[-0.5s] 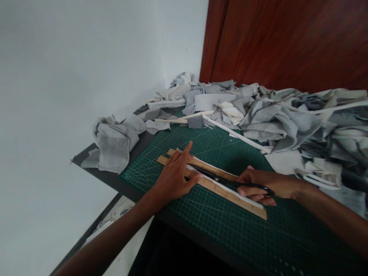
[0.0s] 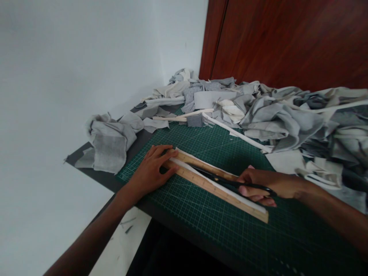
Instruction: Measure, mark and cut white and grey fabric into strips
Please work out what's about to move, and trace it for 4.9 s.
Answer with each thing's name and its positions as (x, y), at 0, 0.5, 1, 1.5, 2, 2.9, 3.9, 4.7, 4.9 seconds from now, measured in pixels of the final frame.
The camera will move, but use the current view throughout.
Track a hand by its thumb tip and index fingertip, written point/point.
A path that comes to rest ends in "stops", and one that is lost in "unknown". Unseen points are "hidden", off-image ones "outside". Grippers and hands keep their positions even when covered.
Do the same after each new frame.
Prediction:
black scissors: (229, 182) (222, 178) (222, 178) (218, 177) (222, 176) (211, 172) (256, 154) (275, 154) (277, 151)
right hand: (236, 197)/(249, 193) (227, 191)/(247, 189) (225, 191)/(242, 188) (222, 190)/(240, 187) (224, 181)/(239, 186) (213, 184)/(229, 184) (262, 175)/(265, 171) (295, 165)/(284, 159) (284, 165)/(275, 161)

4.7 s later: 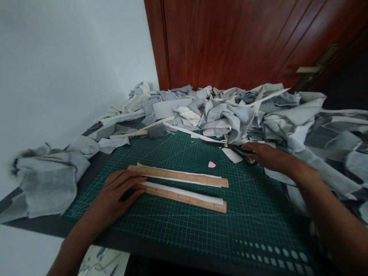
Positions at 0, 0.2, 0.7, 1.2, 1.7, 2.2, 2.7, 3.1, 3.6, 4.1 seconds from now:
wooden ruler: (175, 197) (175, 197) (173, 196) (177, 189) (176, 189) (181, 193) (179, 183) (175, 211) (176, 201) (176, 201)
white fabric strip: (181, 191) (180, 191) (179, 192) (180, 186) (181, 186) (186, 200) (224, 187) (294, 59) hidden hidden
left hand: (142, 191)/(145, 181) (142, 191)/(147, 181) (143, 193)/(145, 187) (144, 192)/(141, 187) (145, 194)/(143, 184) (145, 201)/(144, 190) (142, 194)/(142, 190) (143, 199)/(132, 208) (143, 189)/(140, 195) (171, 175)/(176, 174)
right hand: (246, 154)/(239, 150) (234, 157)/(228, 155) (211, 202)/(212, 199) (213, 191)/(212, 187) (212, 193)/(212, 190) (221, 189)/(232, 198) (260, 162)/(253, 176) (338, 42)/(307, 61) (224, 170)/(217, 166) (224, 183)/(224, 177)

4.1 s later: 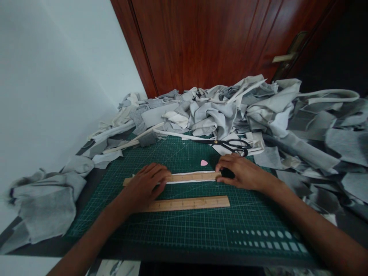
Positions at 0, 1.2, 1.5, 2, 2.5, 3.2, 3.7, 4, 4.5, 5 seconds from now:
wooden ruler: (174, 179) (176, 176) (180, 175) (181, 174) (181, 173) (184, 174) (196, 173) (197, 173) (215, 172) (217, 173)
left hand: (165, 180)/(170, 178) (181, 181)/(184, 175) (180, 179)/(183, 175) (178, 179)/(181, 174) stops
right hand: (217, 179)/(217, 174) (218, 177)/(219, 172) (223, 175)/(223, 171) (225, 178)/(225, 184) (222, 174)/(235, 184) (215, 177)/(213, 174) (235, 175)/(232, 171) (218, 177)/(216, 172) (239, 175)/(237, 171) (223, 177)/(221, 173)

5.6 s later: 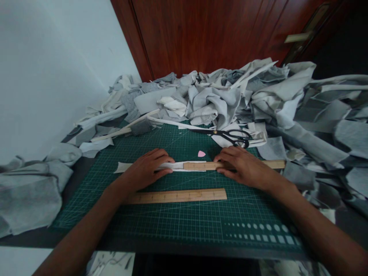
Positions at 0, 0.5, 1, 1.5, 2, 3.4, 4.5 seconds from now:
wooden ruler: (167, 197) (167, 197) (167, 197) (167, 197) (167, 197) (167, 197) (166, 185)
wooden ruler: (230, 165) (232, 166) (232, 166) (233, 167) (247, 170) (247, 176) (218, 164)
white fabric strip: (164, 166) (160, 167) (162, 166) (163, 167) (163, 167) (183, 161) (238, 83)
left hand: (171, 169)/(173, 165) (184, 177)/(196, 167) (178, 169)/(189, 168) (177, 170)/(185, 167) (177, 169)/(184, 160) (169, 174)/(182, 175) (181, 190)/(186, 187)
right hand: (219, 169)/(216, 164) (218, 169)/(216, 166) (218, 169)/(216, 165) (222, 171)/(220, 167) (242, 171)/(241, 169) (191, 128)/(188, 126) (215, 151)/(211, 148)

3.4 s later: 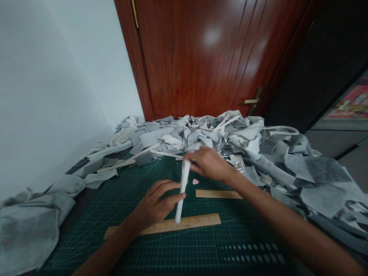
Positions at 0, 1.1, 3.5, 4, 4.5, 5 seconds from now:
wooden ruler: (164, 226) (166, 213) (172, 186) (182, 165) (185, 166) (188, 168)
wooden ruler: (230, 195) (211, 188) (228, 190) (237, 189) stops
white fabric strip: (182, 188) (219, 128) stops
grey fabric square: (28, 238) (28, 238) hidden hidden hidden (141, 166)
left hand: (173, 198)/(184, 197) (181, 217)/(185, 213) unknown
right hand: (190, 160)/(187, 158) (208, 179)/(205, 176) (168, 187)/(165, 183) (185, 168)/(182, 166) (159, 167)/(168, 113) (177, 139)/(175, 140)

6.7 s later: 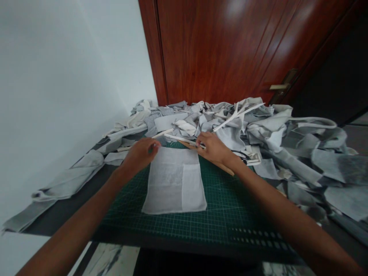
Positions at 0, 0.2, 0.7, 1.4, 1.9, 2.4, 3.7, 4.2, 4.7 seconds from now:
wooden ruler: (249, 177) (249, 177) (249, 177) (249, 177) (243, 172) (252, 178) (196, 184) stops
grey fabric square: (175, 180) (157, 155) (165, 149) (189, 193) (192, 194) (185, 206) (188, 193) stops
left hand: (159, 146)/(159, 149) (152, 125)/(153, 127) (149, 113)/(149, 116) (164, 217)/(169, 216) (185, 178)/(187, 166) (178, 190)/(186, 175) (182, 172)/(190, 172) (185, 185)/(196, 182) (185, 183)/(197, 182)
right hand: (197, 148)/(196, 148) (190, 146)/(186, 131) (180, 139)/(184, 139) (226, 218)/(221, 209) (243, 177)/(240, 170) (263, 187)/(261, 181) (209, 190)/(204, 184) (209, 188)/(205, 183) (218, 164)/(215, 163)

